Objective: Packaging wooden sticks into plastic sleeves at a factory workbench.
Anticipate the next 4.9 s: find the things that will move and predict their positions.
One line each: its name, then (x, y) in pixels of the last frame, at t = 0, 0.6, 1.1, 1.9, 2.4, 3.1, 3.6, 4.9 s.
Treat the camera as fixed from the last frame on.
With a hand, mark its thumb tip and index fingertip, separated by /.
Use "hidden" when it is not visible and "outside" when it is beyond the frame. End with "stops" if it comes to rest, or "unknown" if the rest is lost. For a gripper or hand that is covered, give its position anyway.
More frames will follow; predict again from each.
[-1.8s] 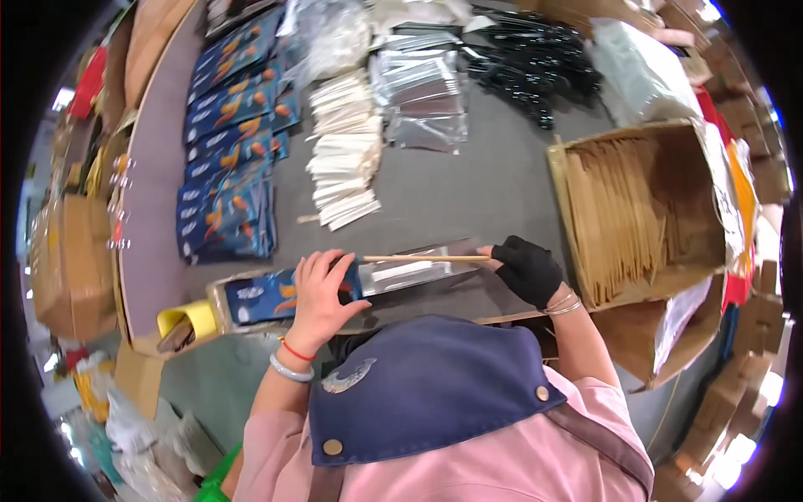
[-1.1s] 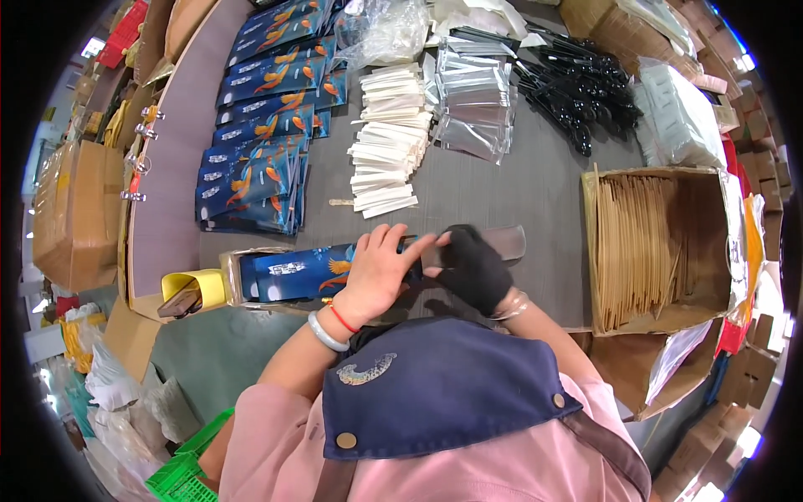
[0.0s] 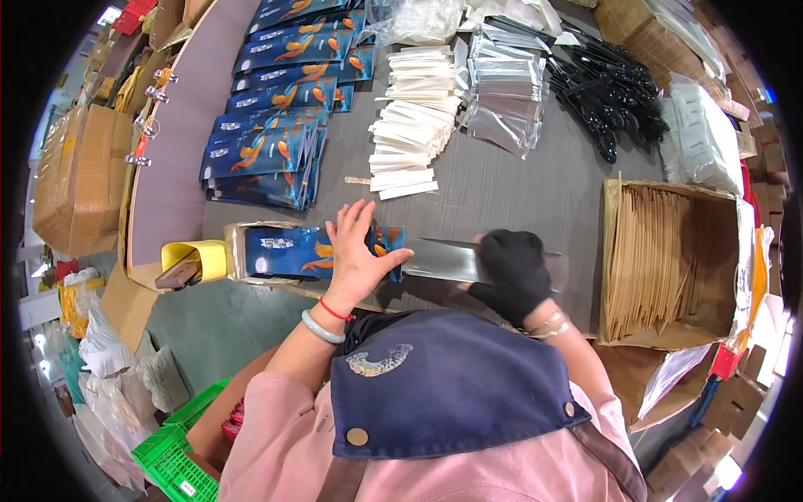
curved metal guide scoop: (470, 261) (461, 261) (461, 261) (461, 261) (461, 261) (461, 261) (477, 252) (438, 257)
blue printed sleeve: (314, 252) (311, 251) (311, 251) (311, 251) (311, 251) (322, 256) (330, 254) (254, 200)
clear plastic packet with toothpick: hidden hidden hidden (504, 221) (501, 220) (442, 264) hidden hidden
clear plastic packet: hidden hidden (486, 187) (505, 217) stops
left hand: (404, 254)/(371, 205) (394, 199)/(394, 192) (395, 193)/(392, 191) (480, 231)/(483, 215) (475, 234)/(471, 221) (412, 285)/(419, 238) (421, 277)/(447, 238) (391, 212)/(386, 187)
right hand: (464, 284)/(475, 240) (490, 112)/(509, 60) (479, 167)/(491, 128) (635, 288)/(647, 284) (637, 290)/(639, 292) (494, 271)/(486, 256) (449, 273)/(462, 235) (457, 267)/(469, 227)

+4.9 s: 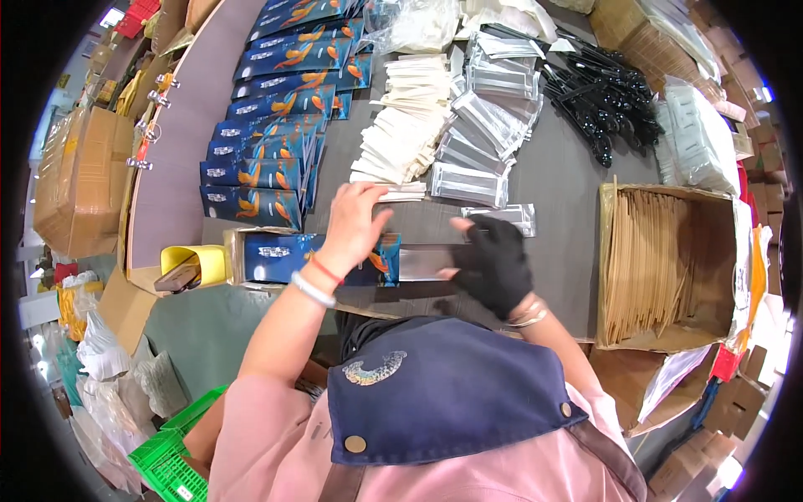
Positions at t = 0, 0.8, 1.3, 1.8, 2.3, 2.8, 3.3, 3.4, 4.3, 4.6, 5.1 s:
curved metal guide scoop: (433, 262) (454, 262) (454, 262) (454, 262) (454, 262) (454, 262) (454, 262) (454, 262) (479, 255) (466, 266) (455, 261)
blue printed sleeve: (301, 257) (301, 257) (301, 257) (301, 257) (301, 257) (301, 257) (320, 260) (319, 261) (247, 166) stops
pair of wooden chopsticks: hidden hidden hidden (611, 234) (557, 210) (494, 220) (448, 257) (456, 255) hidden hidden hidden
clear plastic packet with toothpick: (469, 186) (469, 186) (473, 187) (476, 185) (486, 186) (452, 252) (438, 268) (438, 268) hidden hidden hidden
left hand: (386, 218)/(381, 193) (409, 211)/(404, 204) (449, 196)/(455, 171) (457, 187)/(463, 173) (458, 195)/(455, 188) (434, 257)/(433, 244) (410, 289)/(417, 241) (408, 286)/(416, 238) (398, 263)/(365, 212) (401, 262)/(365, 211) (407, 204)/(404, 203)
right hand: (452, 272)/(464, 231) (625, 284)/(630, 285) (649, 294)/(649, 295) (581, 255)/(580, 244) (564, 248)/(563, 238) (537, 258)/(532, 243) (491, 262)/(485, 252) (495, 255)/(495, 251) (484, 281)/(500, 241) (462, 288)/(472, 246) (584, 251)/(601, 238)

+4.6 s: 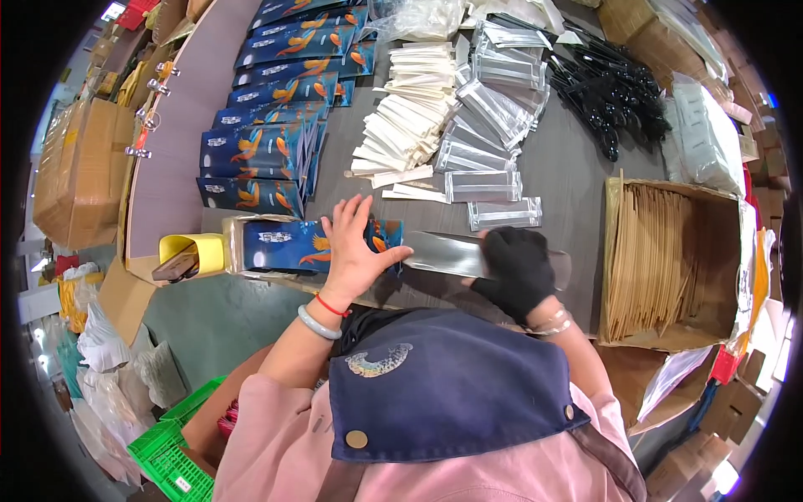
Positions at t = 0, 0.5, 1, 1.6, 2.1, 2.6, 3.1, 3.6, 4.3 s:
curved metal guide scoop: (470, 257) (459, 252) (459, 252) (459, 252) (459, 252) (459, 252) (464, 246) (485, 247) (445, 253)
blue printed sleeve: (314, 246) (309, 244) (309, 244) (309, 244) (309, 244) (329, 249) (332, 249) (256, 134) (256, 134)
pair of wooden chopsticks: hidden hidden hidden hidden (532, 218) (456, 246) hidden hidden hidden
clear plastic packet with toothpick: (483, 187) (483, 187) (483, 187) (484, 188) (460, 251) (449, 255) hidden hidden hidden
left hand: (404, 252)/(369, 199) (412, 193)/(409, 192) (414, 195)/(413, 190) (464, 189)/(470, 173) (444, 253)/(445, 234) (422, 276)/(435, 225) (413, 264)/(435, 243) (403, 250)/(369, 199) (408, 210)/(399, 191)
right hand: (466, 280)/(478, 238) (590, 247)/(607, 234) (635, 281)/(641, 280) (632, 283)/(640, 281) (574, 262)/(573, 246) (489, 252)/(483, 235) (468, 265)/(482, 223) (491, 275)/(510, 233) (471, 260)/(486, 220)

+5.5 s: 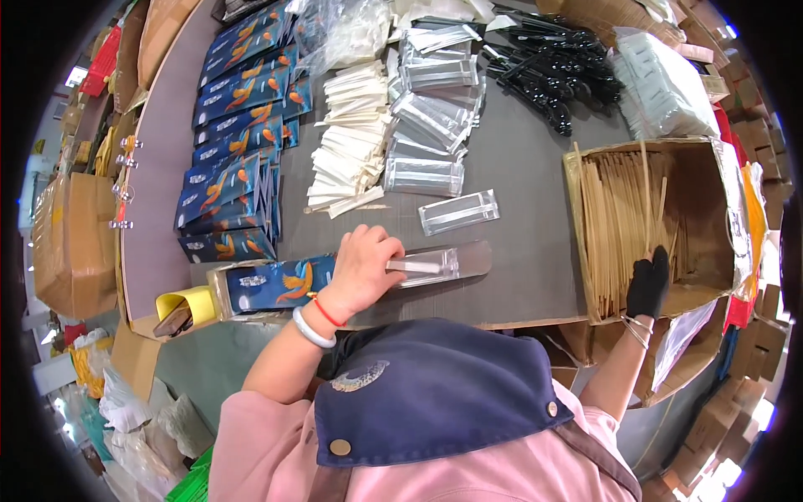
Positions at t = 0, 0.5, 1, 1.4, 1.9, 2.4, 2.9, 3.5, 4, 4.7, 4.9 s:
curved metal guide scoop: (442, 265) (442, 265) (460, 240) (458, 234) (450, 267) (431, 259) (431, 259) (431, 259) (431, 259) (433, 247) (442, 241)
blue printed sleeve: (291, 282) (298, 282) (307, 282) (220, 184) (219, 189) (219, 189) (219, 189) (219, 189) (219, 189) hidden hidden
blue printed sleeve: hidden hidden hidden (300, 280) (286, 284) (280, 286) (280, 286) (280, 286) (299, 283) (249, 249) (220, 186)
pair of wooden chopsticks: (652, 207) (436, 257) hidden hidden hidden hidden hidden hidden hidden hidden hidden
pair of wooden chopsticks: hidden hidden hidden hidden hidden hidden hidden (565, 188) (411, 257) hidden hidden
clear plastic packet: (459, 212) (459, 212) (459, 212) (459, 212) (459, 212) (459, 212) (465, 210) (430, 259) (414, 267) hidden hidden
left hand: (399, 275)/(396, 257) (386, 296)/(383, 252) (393, 282)/(408, 238) (293, 218)/(290, 195) (372, 274)/(333, 231) (355, 216)/(350, 209) (442, 221)/(429, 216) (404, 267)/(400, 250) (387, 294)/(387, 246) (320, 262)/(334, 249) (276, 228)/(268, 206)
right hand: (638, 255)/(644, 247) (456, 263)/(444, 249) (412, 274)/(415, 233) (466, 262)/(483, 222) (451, 287)/(458, 243) (505, 243)/(518, 212) (612, 257)/(618, 257) (600, 241)/(597, 237) (448, 255)/(443, 244) (435, 277)/(445, 233) (439, 268)/(458, 224)

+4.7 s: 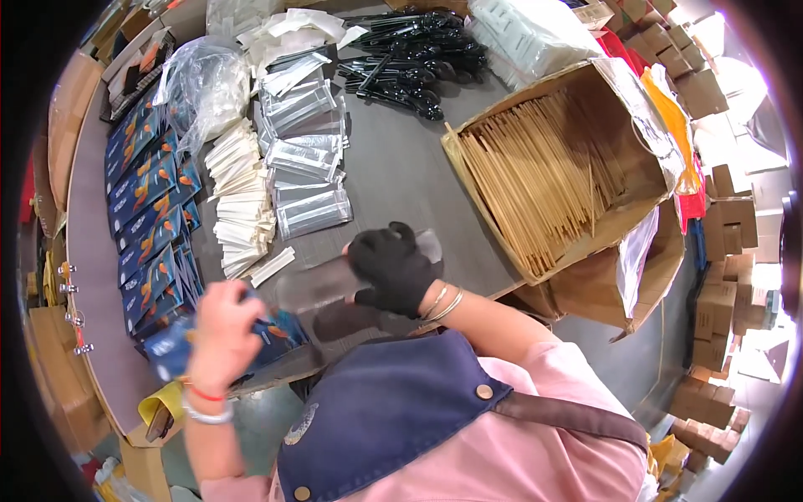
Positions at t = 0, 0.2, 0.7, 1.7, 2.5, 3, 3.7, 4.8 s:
curved metal guide scoop: (345, 276) (350, 268) (359, 278) (339, 299) stops
blue printed sleeve: (188, 341) (146, 292) (146, 292) hidden hidden hidden hidden hidden
blue printed sleeve: (276, 336) (276, 336) (225, 363) (235, 363) stops
clear plastic packet with toothpick: hidden hidden (312, 215) (312, 215) (324, 219) (332, 225) (323, 240) (330, 234)
left hand: (249, 330)/(256, 314) (204, 314)/(189, 296) (301, 325)/(256, 303) (260, 282)/(256, 278) (312, 249)/(308, 247) (308, 250)/(303, 247) (294, 293)/(287, 290) (304, 276)/(298, 271)
right hand: (356, 304)/(348, 259) (355, 294)/(355, 247) (370, 298)/(361, 259) (530, 209)/(534, 204) (568, 247)/(568, 240) (545, 356)/(555, 348) (551, 139)/(563, 145) (539, 207)/(547, 201)

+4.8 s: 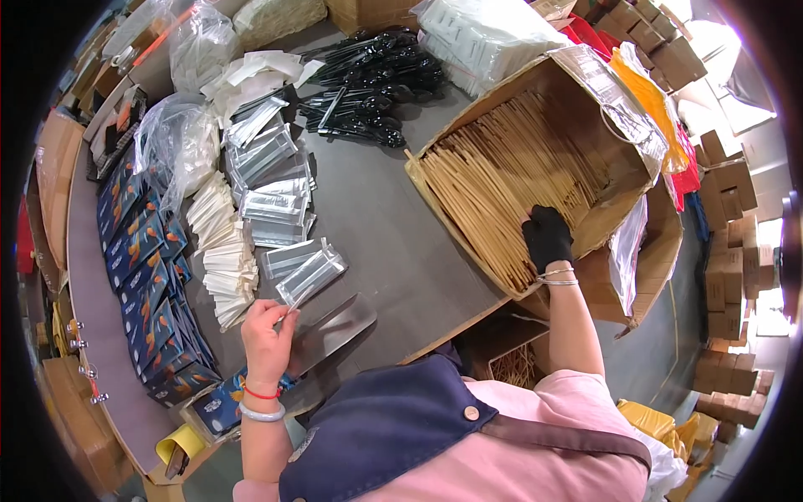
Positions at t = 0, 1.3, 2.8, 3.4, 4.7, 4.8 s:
curved metal guide scoop: (330, 335) (330, 335) (337, 331) (351, 320) (333, 336) (333, 336)
blue printed sleeve: (230, 399) (230, 399) (237, 402) (162, 360) stops
left hand: (294, 317)/(288, 312) (299, 287)/(292, 274) (304, 367)/(306, 347) (300, 358)/(250, 340) (303, 287)/(291, 276) (303, 288)/(290, 281)
right hand: (522, 219)/(530, 210) (398, 282)/(394, 272) (355, 340)/(333, 307) (370, 337)/(350, 300) (541, 214)/(549, 204) (546, 211)/(554, 201)

